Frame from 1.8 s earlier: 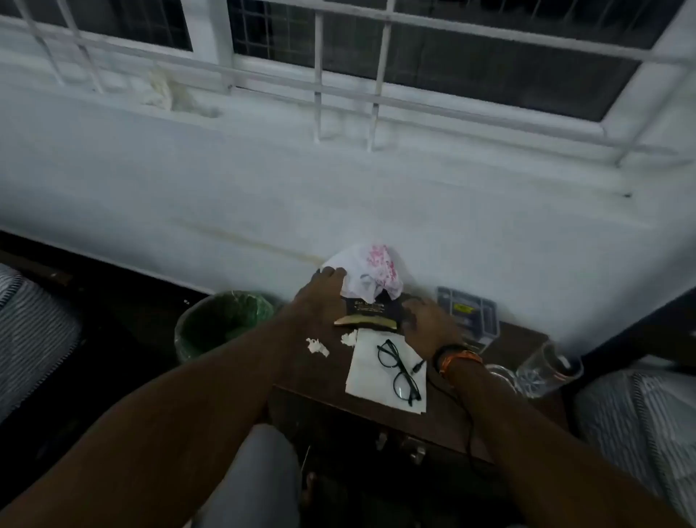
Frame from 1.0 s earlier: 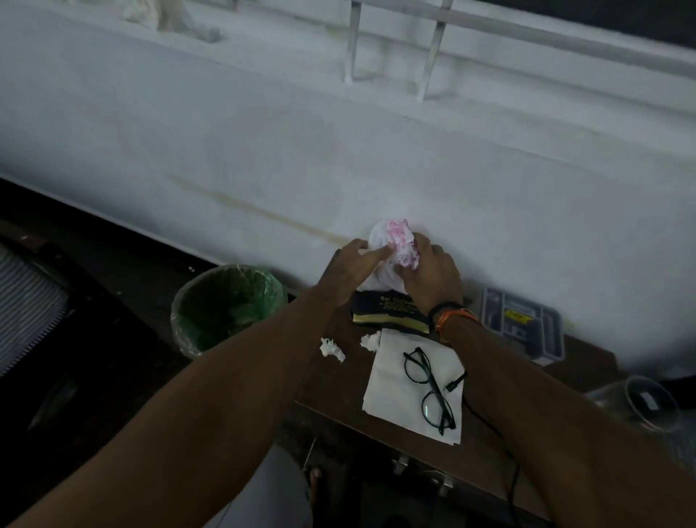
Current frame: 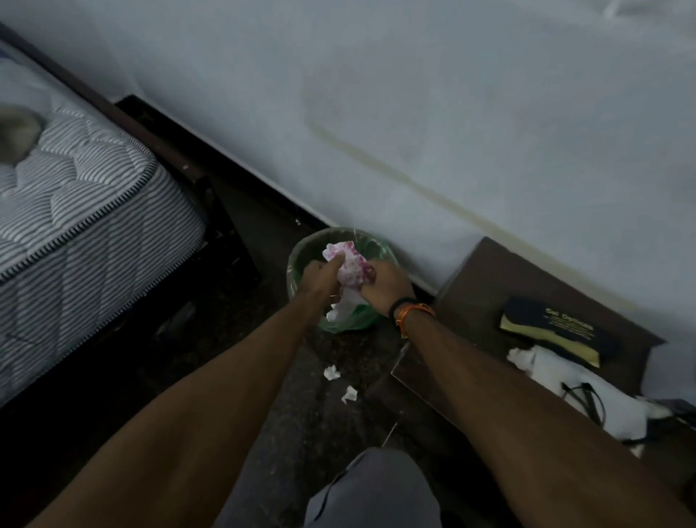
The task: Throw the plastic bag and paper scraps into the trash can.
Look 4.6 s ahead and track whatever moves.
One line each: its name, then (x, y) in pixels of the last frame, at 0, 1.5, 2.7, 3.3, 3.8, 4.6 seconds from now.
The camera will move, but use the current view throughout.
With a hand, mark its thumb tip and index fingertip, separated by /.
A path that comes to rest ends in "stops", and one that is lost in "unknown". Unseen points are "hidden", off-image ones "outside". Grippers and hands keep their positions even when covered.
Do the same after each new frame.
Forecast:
white plastic bag with pink print: (348, 272) (341, 297) stops
crumpled white paper scrap: (521, 357) (521, 357) (553, 365) (555, 370) outside (677, 489)
left hand: (344, 253)/(346, 271) (483, 371)/(481, 359) (554, 371)/(557, 370) (560, 381)/(564, 374) outside (689, 510)/(687, 500)
right hand: (359, 284)/(364, 289) (589, 364)/(569, 355) (682, 434)/(668, 409) (694, 421)/(680, 413) outside outside

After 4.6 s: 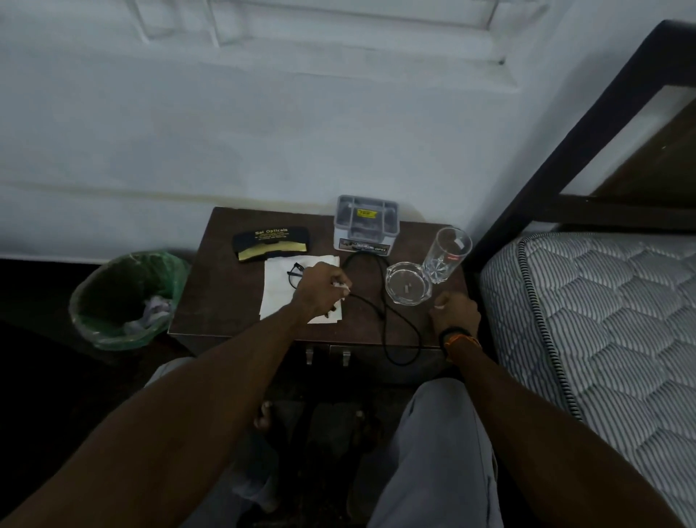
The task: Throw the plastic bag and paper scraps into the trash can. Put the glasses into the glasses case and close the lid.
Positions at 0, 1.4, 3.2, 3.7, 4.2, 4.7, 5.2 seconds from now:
crumpled white paper scrap: (340, 286) (104, 285) hidden hidden hidden hidden hidden
crumpled white paper scrap: (439, 307) (129, 279) hidden hidden hidden hidden hidden
crumpled white paper scrap: hidden (133, 371) hidden (94, 345) (99, 312) hidden hidden
crumpled white paper scrap: hidden (156, 376) (188, 394) hidden hidden hidden hidden
left hand: (346, 292)/(345, 288) (111, 287)/(101, 285) (185, 385)/(185, 389) (103, 348)/(102, 344) (115, 316)/(110, 302) (129, 299)/(120, 281) (224, 291)/(233, 288)
right hand: (437, 308)/(435, 307) (133, 271)/(125, 276) (198, 394)/(200, 394) (110, 360)/(110, 351) (117, 296)/(127, 292) (139, 275)/(136, 267) (251, 279)/(247, 266)

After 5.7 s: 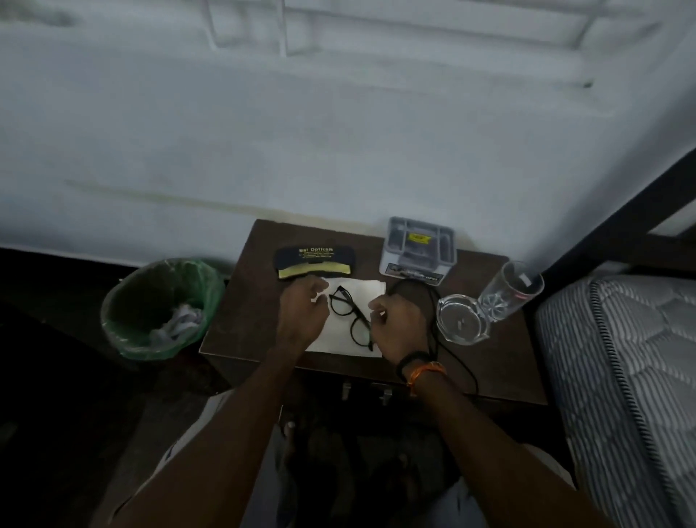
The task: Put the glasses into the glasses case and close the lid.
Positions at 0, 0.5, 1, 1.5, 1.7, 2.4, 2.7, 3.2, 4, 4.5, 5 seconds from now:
black-framed glasses: (353, 317) (348, 308) (346, 290) (347, 288) (350, 281) (353, 256) (351, 245) (324, 262) (333, 259) (329, 260) hidden
black glasses case with yellow lettering: (314, 261) (314, 261) (315, 262) (316, 262) (310, 256) (306, 246) (318, 248) (327, 244) (330, 244) (329, 252) (325, 258)
left hand: (321, 298)/(325, 288) (305, 282)/(277, 244) (296, 274)/(271, 256) (304, 282)/(282, 243) (304, 271)/(285, 249) (286, 260)/(268, 237) (299, 275)/(294, 229) (307, 281)/(303, 230) (307, 270)/(300, 230) (289, 228)/(299, 239) (297, 253)/(299, 246)
right hand: (377, 315)/(371, 309) (347, 318)/(356, 310) (352, 295)/(349, 292) (343, 282)/(338, 276) (345, 276)/(339, 272) (350, 255)/(347, 255) (348, 247)/(346, 244) (331, 255)/(328, 247) (377, 218)/(368, 220) (355, 248)/(356, 239) (344, 256)/(350, 245)

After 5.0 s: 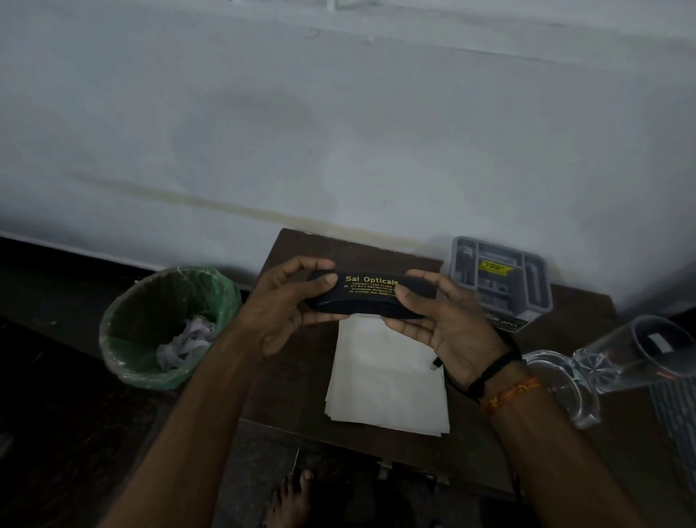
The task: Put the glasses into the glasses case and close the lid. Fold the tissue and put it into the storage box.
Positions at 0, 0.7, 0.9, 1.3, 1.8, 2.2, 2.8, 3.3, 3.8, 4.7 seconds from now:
black glasses case with yellow lettering: (370, 293) (339, 272) (338, 267) (325, 255) (325, 266) stops
white tissue sheets: (387, 375) (387, 375) (387, 375) (387, 375) (387, 375) (387, 375) (387, 375) (388, 369) (390, 351) (404, 323)
left hand: (332, 285)/(335, 273) (306, 279)/(289, 261) (312, 287)/(297, 260) (309, 280)/(285, 256) (349, 308)/(337, 284) (386, 340)/(379, 301) (362, 361)/(362, 310) (367, 340)/(372, 318) (376, 322)/(371, 312) (334, 266)/(334, 290)
right hand: (398, 294)/(404, 275) (372, 280)/(390, 262) (376, 282)/(392, 264) (368, 287)/(377, 256) (434, 313)/(424, 305) (461, 409)/(456, 397) (413, 386)/(434, 355) (408, 380)/(436, 347) (409, 353)/(449, 303) (446, 329)/(427, 315)

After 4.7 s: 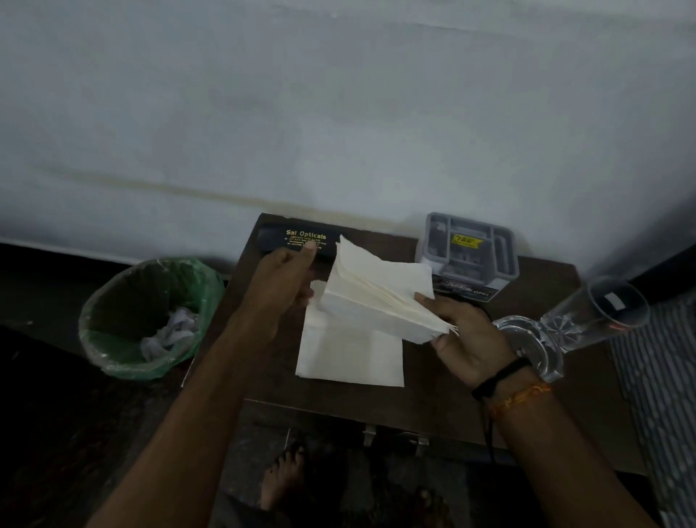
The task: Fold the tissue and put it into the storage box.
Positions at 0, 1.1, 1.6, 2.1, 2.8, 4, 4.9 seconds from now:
white tissue sheets: (381, 294) (367, 283) (362, 284) (356, 301) (377, 285) (380, 292) (396, 246)
left hand: (311, 244)/(313, 268) (341, 276)/(354, 254) (344, 293)/(351, 261) (334, 304)/(342, 283) (353, 281)/(358, 259) (337, 286)/(348, 292) (367, 272)/(362, 258)
right hand: (420, 297)/(403, 287) (398, 293)/(401, 265) (374, 299)/(379, 265) (363, 319)/(371, 293) (390, 300)/(381, 269) (422, 280)/(420, 287) (465, 247)/(415, 274)

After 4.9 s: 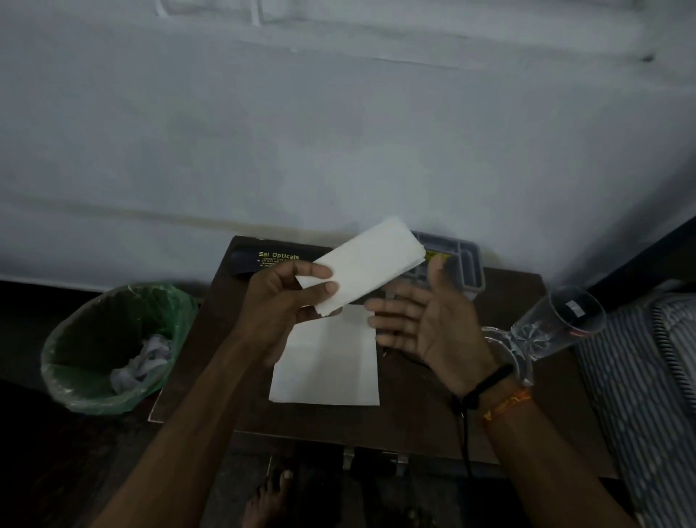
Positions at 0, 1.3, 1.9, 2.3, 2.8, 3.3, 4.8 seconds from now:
white tissue sheets: (362, 265) (500, 232) (454, 209) (442, 198) (436, 206) (433, 207) (427, 230)
left hand: (334, 291)/(330, 278) (404, 300)/(402, 238) (424, 228)/(417, 200) (417, 222)/(408, 217) (412, 230)/(402, 219) (408, 248)/(407, 221) (420, 247)/(411, 229)
right hand: (427, 264)/(383, 291) (491, 256)/(497, 260) (454, 231)/(462, 242) (434, 246)/(447, 226) (427, 249)/(437, 244) (432, 239)/(437, 237) (426, 246)/(435, 240)

